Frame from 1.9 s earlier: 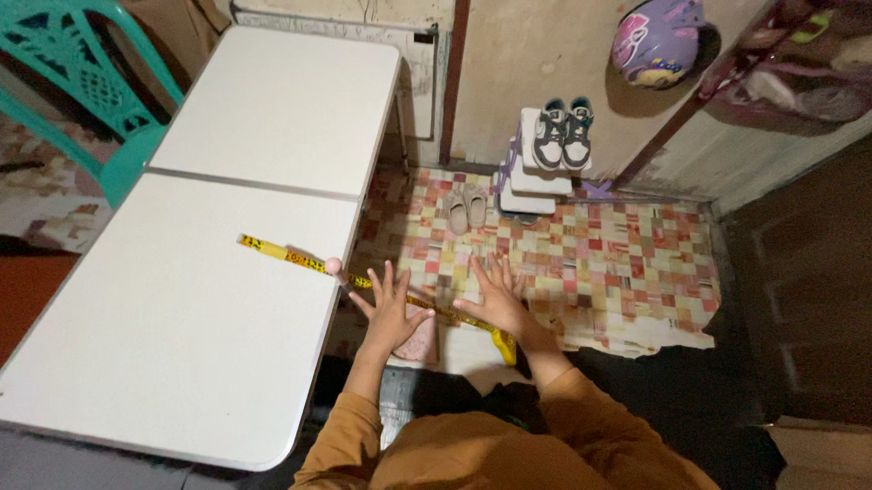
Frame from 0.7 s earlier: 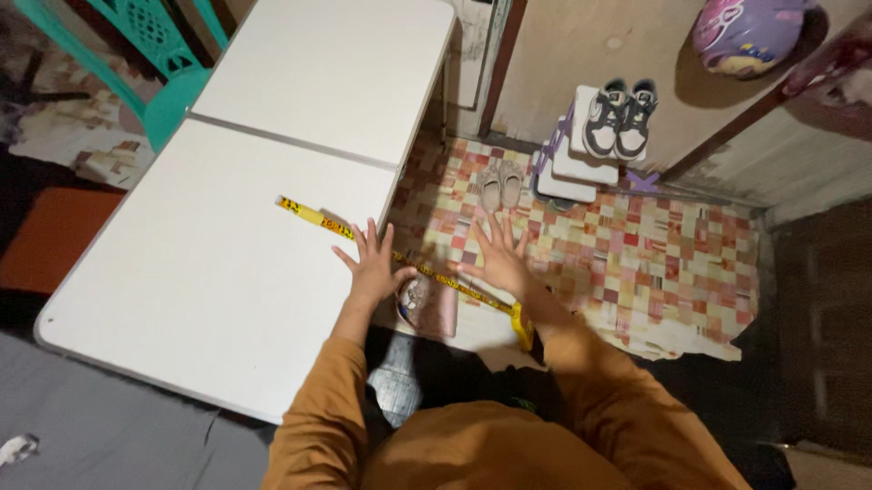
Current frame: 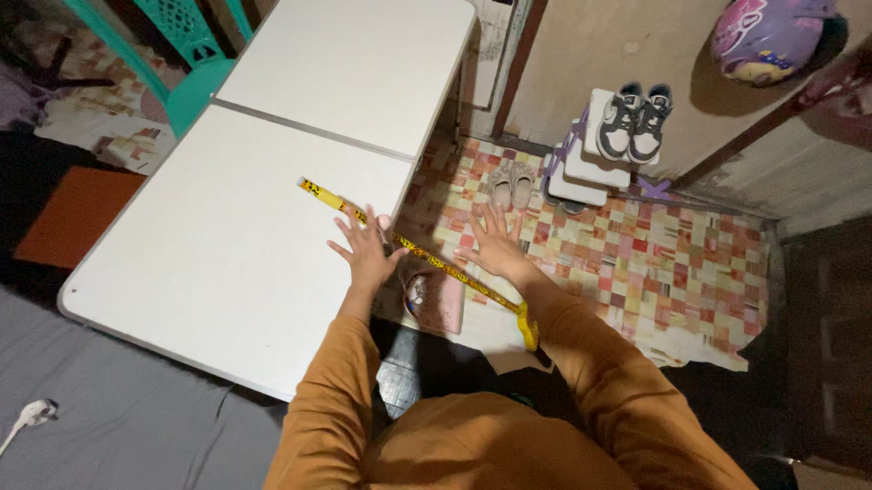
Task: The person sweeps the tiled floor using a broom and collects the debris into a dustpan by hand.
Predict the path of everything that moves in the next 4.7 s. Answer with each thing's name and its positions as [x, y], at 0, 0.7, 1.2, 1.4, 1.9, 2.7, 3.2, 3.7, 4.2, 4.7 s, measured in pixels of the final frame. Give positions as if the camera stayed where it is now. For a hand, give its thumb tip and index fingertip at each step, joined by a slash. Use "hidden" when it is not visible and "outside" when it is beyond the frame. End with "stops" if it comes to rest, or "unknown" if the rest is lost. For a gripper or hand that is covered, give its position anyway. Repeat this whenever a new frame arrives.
yellow leopard-print broom: [431, 260] [431, 260] [509, 267] [594, 268] [842, 440] outside outside outside outside hidden
pink long-handled dustpan: [433, 301] [441, 304] [468, 307] [477, 304] [501, 343] outside outside outside outside outside
left hand: [410, 252]/[365, 207] [409, 234]/[373, 206] [474, 270]/[469, 244] [476, 281]/[467, 270] [519, 342]/[498, 336] [510, 472]/[510, 478] outside outside outside outside
right hand: [456, 254]/[472, 211] [508, 282]/[520, 243] [475, 274]/[479, 260] [538, 268]/[540, 262] [738, 374]/[732, 367] outside outside outside outside outside

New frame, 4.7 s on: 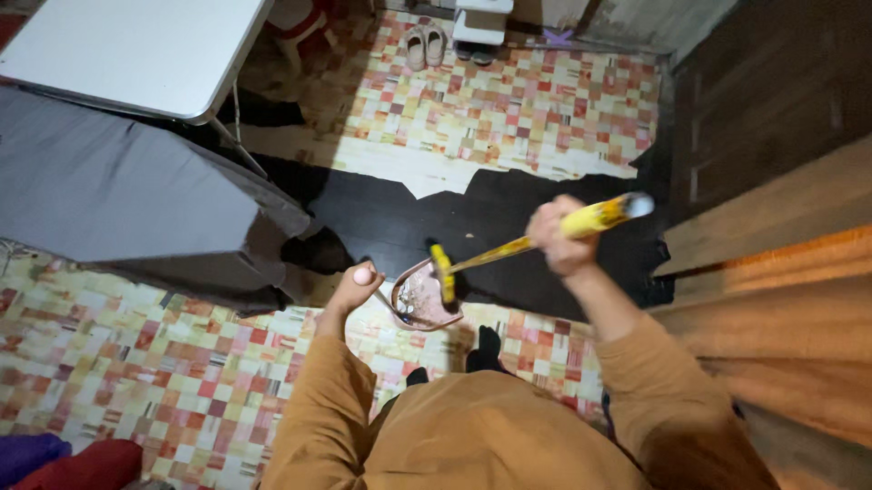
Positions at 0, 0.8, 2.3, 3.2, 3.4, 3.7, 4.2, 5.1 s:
yellow leopard-print broom: [525, 244] [566, 283] [585, 282] [615, 269] [651, 268] [584, 265] [474, 288] [592, 270]
pink long-handled dustpan: [424, 297] [417, 314] [430, 322] [417, 326] [418, 328] [412, 323] stops
left hand: [385, 275]/[373, 278] [381, 283]/[372, 290] [375, 295]/[369, 303] [366, 279]/[360, 276] [343, 269]/[337, 264] [351, 274]/[352, 267] [355, 263]/[364, 269] [355, 263]/[365, 262]
right hand: [547, 227]/[557, 227] [517, 259]/[533, 271] [544, 269]/[548, 272] [663, 226]/[665, 242] [696, 217]/[695, 240] [557, 243]/[566, 253] [448, 281]/[458, 288] [566, 235]/[575, 243]

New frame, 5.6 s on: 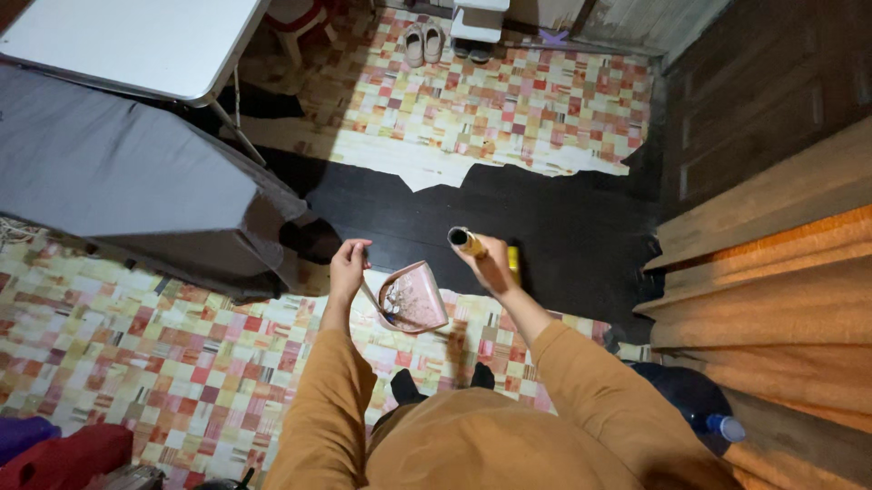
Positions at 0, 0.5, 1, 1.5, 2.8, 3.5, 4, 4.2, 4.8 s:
yellow leopard-print broom: [482, 249] [518, 244] [592, 231] [528, 269] [599, 226] [505, 243] [546, 239] [613, 230] [587, 234]
right hand: [457, 247]/[468, 255] [533, 216]/[543, 233] [570, 206]/[575, 217] [487, 256]/[499, 259] [593, 186]/[598, 205] [485, 240]/[491, 250] [572, 204]/[576, 224] [668, 187]/[668, 209] [566, 212]/[572, 224]

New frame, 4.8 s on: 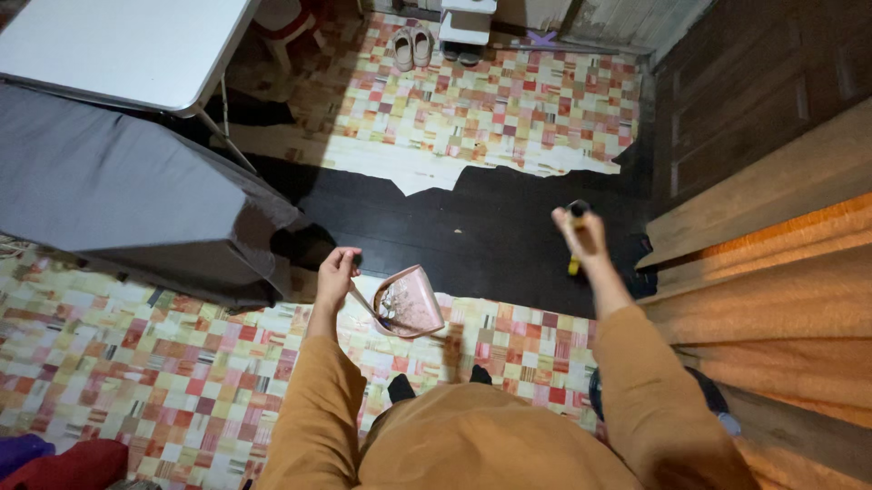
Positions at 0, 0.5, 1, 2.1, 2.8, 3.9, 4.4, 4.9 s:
yellow leopard-print broom: [578, 234] [539, 223] [593, 223] [565, 293] [578, 273] [493, 318] [527, 237] [538, 281]
pink long-handled dustpan: [407, 304] [408, 305] [406, 304] [405, 299] [408, 297] [407, 295] [403, 279] [397, 261]
left hand: [351, 252]/[359, 254] [353, 250]/[361, 252] [354, 253]/[363, 254] [352, 253]/[360, 254] [356, 260]/[363, 260] [342, 254]/[349, 253] [266, 246]/[275, 246] [333, 243]/[341, 243]
right hand: [556, 212]/[563, 224] [557, 196]/[563, 211] [675, 193]/[665, 212] [566, 330]/[569, 328] [593, 307]/[593, 321] [520, 347]/[521, 331] [540, 265]/[543, 252] [538, 306]/[546, 290]

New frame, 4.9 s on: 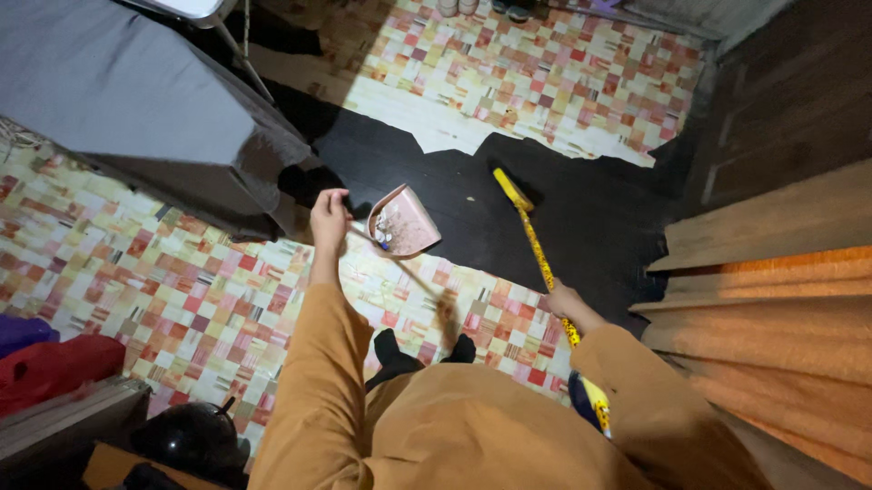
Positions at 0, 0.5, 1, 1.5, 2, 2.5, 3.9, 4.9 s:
yellow leopard-print broom: [545, 269] [502, 291] [582, 240] [545, 289] [533, 298] [616, 277] [601, 271] [567, 224]
pink long-handled dustpan: [402, 225] [408, 236] [417, 240] [418, 244] [425, 251] [424, 246] [425, 246] [447, 160]
left hand: [339, 194]/[346, 196] [365, 189]/[368, 185] [361, 205]/[367, 199] [368, 198]/[372, 193] [366, 201]/[372, 195] [369, 205]/[372, 201] [371, 212]/[362, 213] [392, 132]/[385, 131]
right hand: [539, 295]/[551, 280] [517, 316]/[516, 296] [575, 269]/[583, 256] [554, 322]/[550, 302] [551, 330]/[549, 306] [599, 295]/[606, 296] [599, 300]/[608, 276] [570, 254]/[580, 228]

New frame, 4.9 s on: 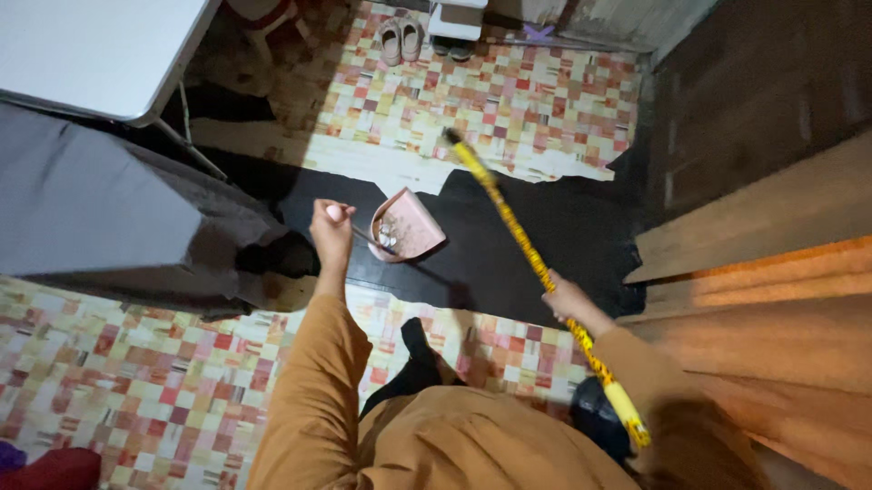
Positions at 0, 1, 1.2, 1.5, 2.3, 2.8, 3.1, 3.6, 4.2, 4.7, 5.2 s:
yellow leopard-print broom: [537, 264] [506, 241] [540, 214] [554, 167] [494, 146] [572, 112] [564, 145] [514, 173] [561, 171] [552, 153] [519, 145]
pink long-handled dustpan: [405, 227] [392, 191] [394, 175] [412, 146] [424, 141] [434, 138] [435, 133] [433, 137] [423, 137] [391, 108] [382, 93]
left hand: [346, 209]/[338, 210] [349, 155]/[342, 144] [348, 142]/[345, 128] [366, 126]/[365, 113] [373, 107]/[372, 103] [374, 98]/[368, 87] [390, 110]/[384, 101] [392, 110]/[385, 98] [365, 67]/[361, 49] [327, 33]/[327, 17] [334, 16]/[323, 1]
right hand: [544, 295]/[551, 266] [508, 254]/[510, 235] [538, 225]/[539, 212] [539, 181]/[544, 184] [496, 157]/[497, 158] [576, 129]/[578, 134] [563, 159]/[562, 164] [525, 185]/[511, 177] [568, 181]/[565, 174] [554, 165]/[553, 165] [511, 148]/[523, 147]

